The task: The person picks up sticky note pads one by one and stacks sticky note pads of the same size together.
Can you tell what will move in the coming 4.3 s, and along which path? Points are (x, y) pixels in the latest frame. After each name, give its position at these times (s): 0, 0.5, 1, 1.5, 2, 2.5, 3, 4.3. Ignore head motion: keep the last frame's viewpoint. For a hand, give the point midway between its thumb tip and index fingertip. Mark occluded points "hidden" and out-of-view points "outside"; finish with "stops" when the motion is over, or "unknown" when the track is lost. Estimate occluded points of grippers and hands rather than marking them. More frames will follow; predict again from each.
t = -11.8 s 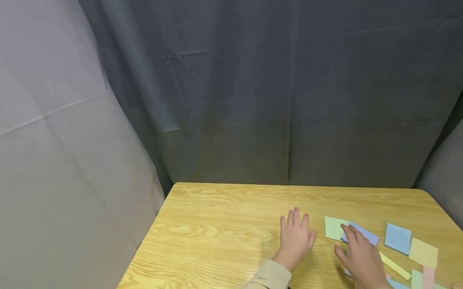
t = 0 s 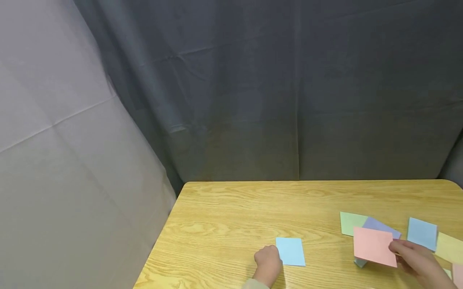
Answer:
pink square sticky note pad: (375, 246) (368, 242) (362, 239) (352, 234) (339, 231) (328, 232) (311, 234) (292, 248)

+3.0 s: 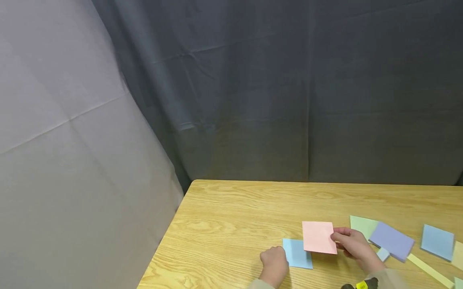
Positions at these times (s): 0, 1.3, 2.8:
pink square sticky note pad: (319, 237) (299, 250) (298, 253)
right hand: (335, 231) (314, 244) (352, 237)

